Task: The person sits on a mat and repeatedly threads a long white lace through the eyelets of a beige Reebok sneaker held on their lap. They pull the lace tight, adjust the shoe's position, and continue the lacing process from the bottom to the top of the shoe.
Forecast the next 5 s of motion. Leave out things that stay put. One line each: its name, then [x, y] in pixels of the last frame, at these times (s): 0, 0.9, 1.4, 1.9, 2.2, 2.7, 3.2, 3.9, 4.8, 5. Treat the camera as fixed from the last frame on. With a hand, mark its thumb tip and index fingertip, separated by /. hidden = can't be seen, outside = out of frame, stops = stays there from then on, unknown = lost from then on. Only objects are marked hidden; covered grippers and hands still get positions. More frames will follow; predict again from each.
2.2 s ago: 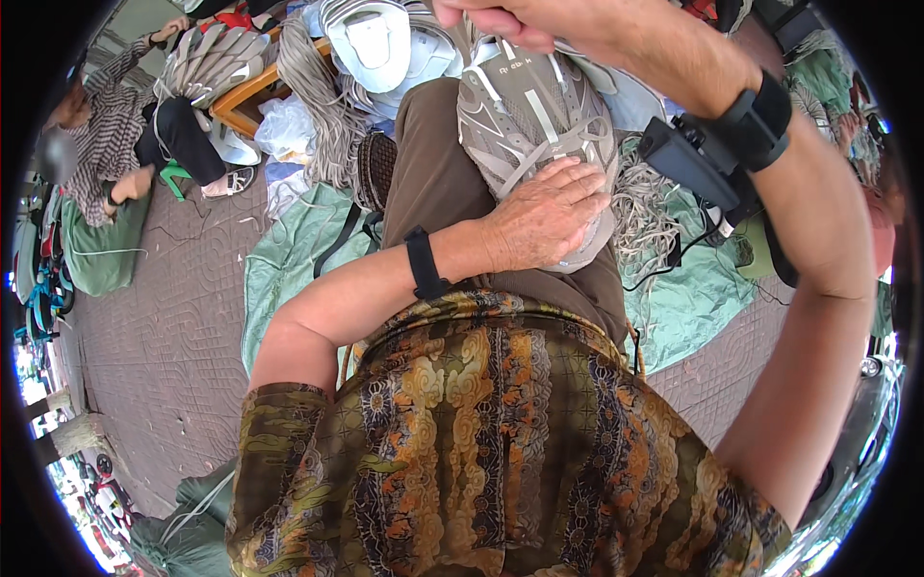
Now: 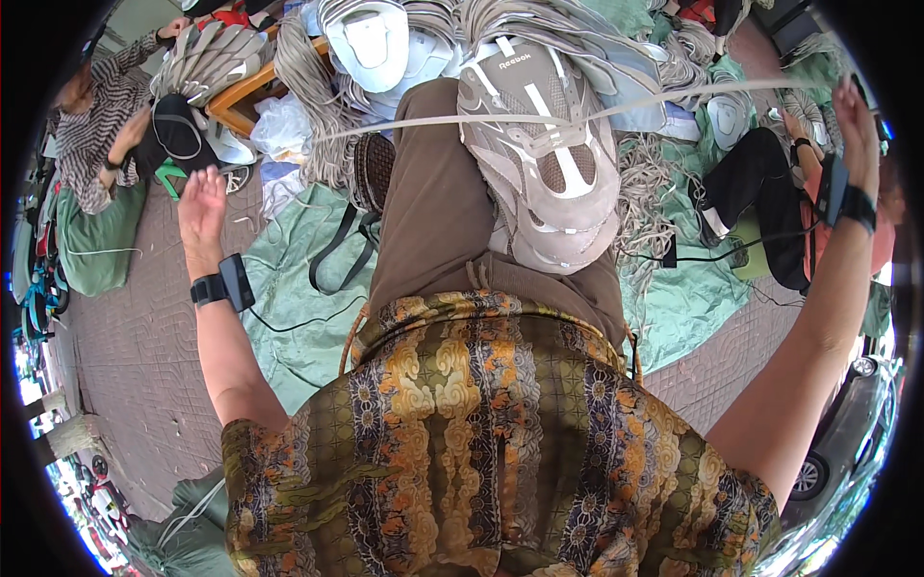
long flat off-white shoelace: [556, 130] [522, 129] [529, 131] [549, 134] [551, 136] [555, 131] [548, 130] [548, 128] [569, 135] [579, 137]
left hand: [196, 174]/[206, 172] [488, 144]/[486, 128] [516, 133]/[522, 119] [513, 135]/[521, 121] [494, 136]/[498, 128] [480, 138]/[477, 135] [416, 105]/[413, 100] [414, 112]/[419, 108] [542, 139]/[544, 121] [547, 139]/[548, 122]
right hand: [841, 94]/[834, 83] [566, 153]/[562, 144] [558, 147]/[555, 140] [598, 130]/[591, 111] [624, 135]/[609, 115] [633, 114]/[626, 107] [713, 129]/[703, 144] [614, 137]/[610, 113] [633, 174]/[630, 168] [682, 160]/[671, 156]

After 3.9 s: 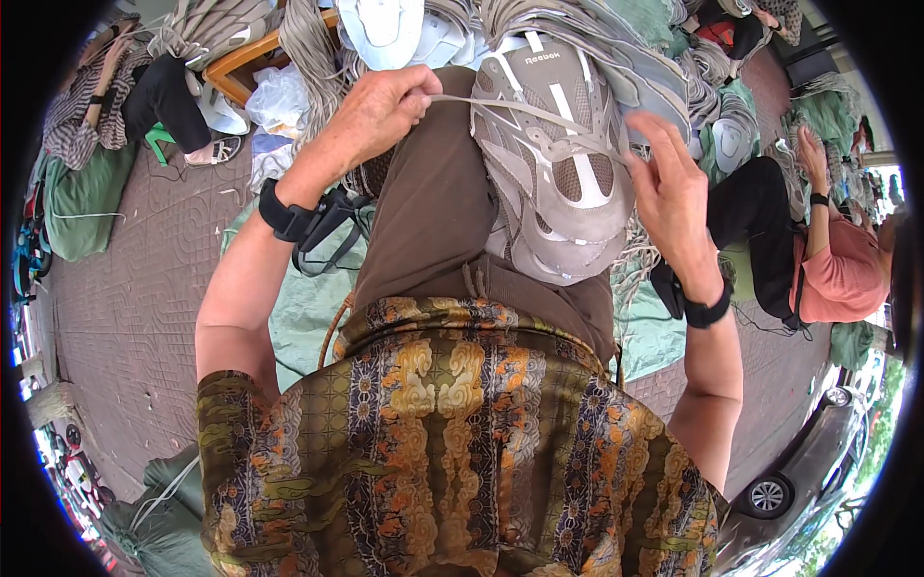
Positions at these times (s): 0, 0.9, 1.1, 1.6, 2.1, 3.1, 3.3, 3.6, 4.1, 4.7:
long flat off-white shoelace: [560, 133] [582, 143] [594, 149] [586, 123] [579, 142] [562, 142] [562, 142] [562, 145] [553, 145] [548, 144]
left hand: [421, 100]/[427, 97] [556, 146]/[560, 127] [560, 145]/[563, 128] [563, 128]/[562, 132] [552, 109]/[556, 103] [345, 126]/[358, 111] [253, 168]/[258, 156] [199, 229]/[199, 227] [195, 271]/[197, 271] [198, 298]/[197, 292]
right hand: [629, 153]/[628, 128] [639, 189]/[637, 183] [694, 185]/[683, 178] [712, 143]/[716, 121] [645, 157]/[643, 140] [796, 232]/[793, 229] [805, 271]/[803, 262] [800, 320]/[798, 312] [778, 355]/[777, 345] [763, 367]/[762, 362]

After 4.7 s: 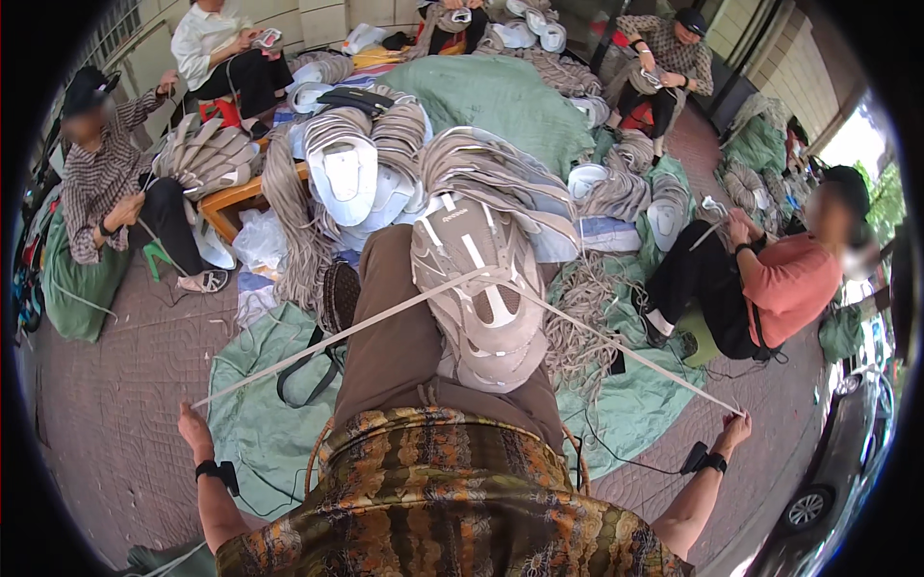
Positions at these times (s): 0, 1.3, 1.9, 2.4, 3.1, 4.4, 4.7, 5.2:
long flat off-white shoelace: [487, 277] [481, 273] [480, 276] [485, 275] [478, 278] [468, 274] stops
left hand: [191, 409]/[190, 404] [433, 263]/[437, 256] [443, 280]/[444, 274] [445, 289]/[451, 279] [444, 284]/[454, 272] [428, 289]/[433, 270] [429, 288]/[435, 272] [431, 289]/[434, 280]
right hand: [744, 409]/[742, 405] [522, 252]/[523, 247] [523, 251]/[517, 249] [522, 251]/[520, 247] [512, 254]/[510, 249] [479, 248]/[480, 244] [479, 251]/[481, 246] [495, 258]/[489, 253]

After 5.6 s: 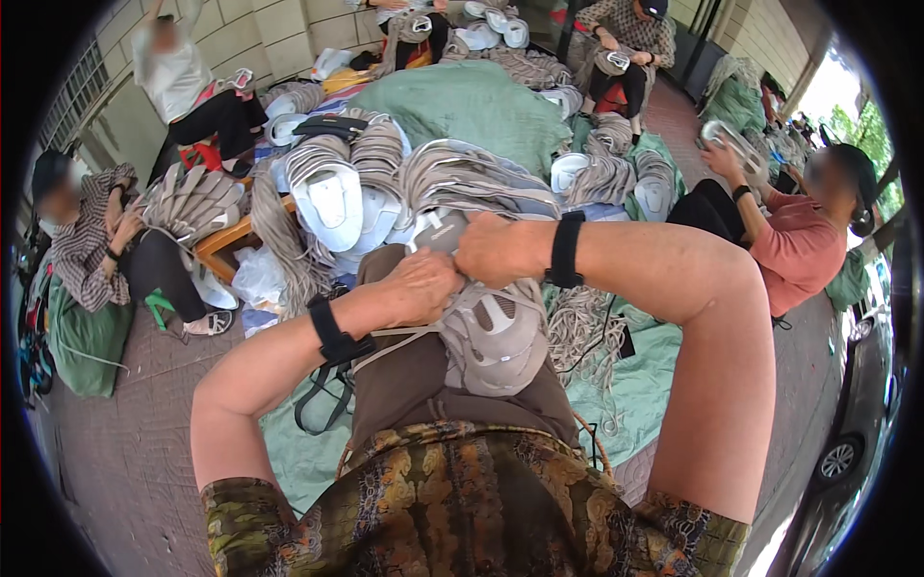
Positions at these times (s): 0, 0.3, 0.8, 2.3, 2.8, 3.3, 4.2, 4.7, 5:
long flat off-white shoelace: [465, 293] [474, 288] [473, 281] [475, 308] [478, 295] [479, 287] [496, 277] stops
left hand: [444, 301]/[445, 291] [455, 295]/[450, 290] [454, 279]/[452, 273] [604, 546]/[600, 530] [717, 261]/[711, 276] [475, 256]/[457, 251] [461, 278]/[457, 274] [461, 281]/[458, 274] [455, 265]/[459, 259]
right hand: [491, 275]/[487, 272] [497, 268]/[493, 265] [454, 243]/[460, 242] [382, 437]/[390, 418] [520, 296]/[517, 283] [519, 281]/[520, 287] [634, 205]/[619, 207] [663, 208]/[647, 191] [631, 217]/[631, 192]

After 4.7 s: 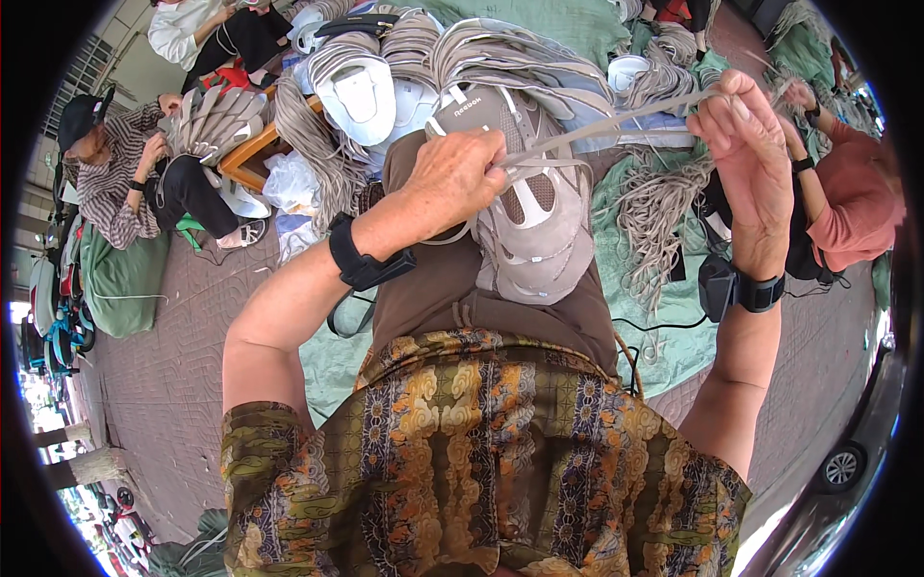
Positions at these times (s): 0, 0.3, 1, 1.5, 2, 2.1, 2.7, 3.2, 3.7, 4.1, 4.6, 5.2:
beige Reebok sneaker upper: [515, 188] [515, 189] [512, 186] [512, 186] [513, 190] [509, 188] [501, 187] [494, 188] [503, 189] stops
long flat off-white shoelace: [537, 156] [532, 157] [515, 155] [496, 163] [491, 166] [489, 170] [479, 177] [469, 183] [480, 181] [495, 175] [503, 168] [504, 162]
left hand: [491, 169]/[489, 160] [484, 149]/[489, 144] [369, 184]/[370, 191] [299, 231]/[301, 238] [351, 210]/[360, 210] [345, 222]/[358, 225] [490, 445]/[515, 420] [528, 489]/[549, 470] [535, 500]/[558, 486] [508, 447]/[533, 431] [385, 234]/[391, 218] [441, 182]/[441, 167]
right hand: [737, 107]/[717, 84] [696, 115]/[697, 85] [679, 119]/[657, 119] [551, 142]/[555, 145] [555, 176]/[549, 166] [545, 177]/[543, 167] [539, 175]/[539, 168] [550, 167]/[547, 159] [549, 162]/[546, 158] [565, 140]/[558, 137] [601, 111]/[592, 102] [601, 105]/[598, 95]

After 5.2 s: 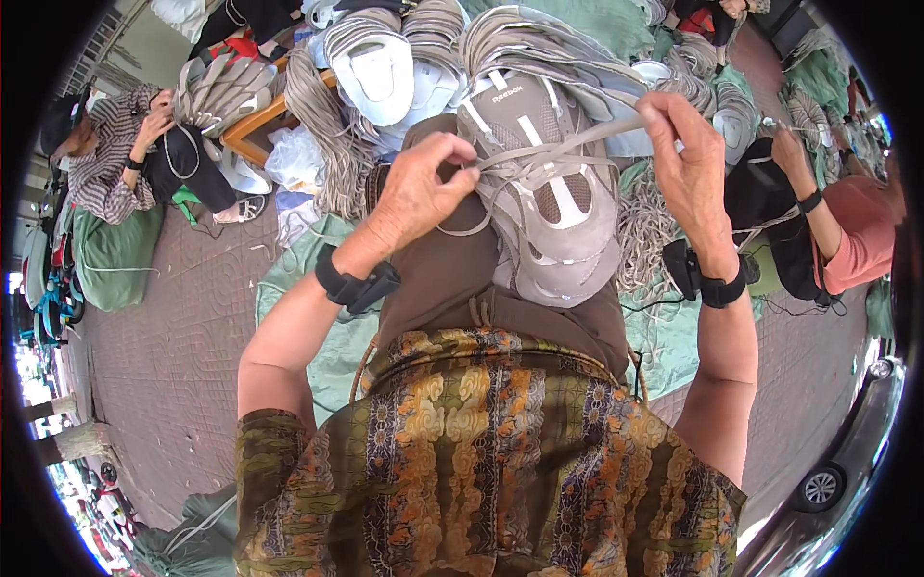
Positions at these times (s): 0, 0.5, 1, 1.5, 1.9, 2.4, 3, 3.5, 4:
long flat off-white shoelace: [540, 157] [552, 160] [558, 157] [529, 159] [518, 159] [513, 160] [534, 164] [517, 161] [517, 169]
left hand: [467, 170]/[468, 155] [499, 160]/[497, 146] [503, 158]/[502, 153] [403, 174]/[401, 171] [319, 197]/[315, 195] [298, 198]/[298, 194] [500, 189]/[508, 165] [485, 156]/[501, 138] [493, 191]/[503, 174]
right hand: [648, 112]/[645, 102] [650, 150]/[640, 131] [642, 125]/[640, 117] [600, 119]/[583, 136] [574, 136]/[573, 133] [571, 160]/[574, 151] [576, 164]/[579, 153] [554, 156]/[555, 143] [549, 155]/[549, 143]

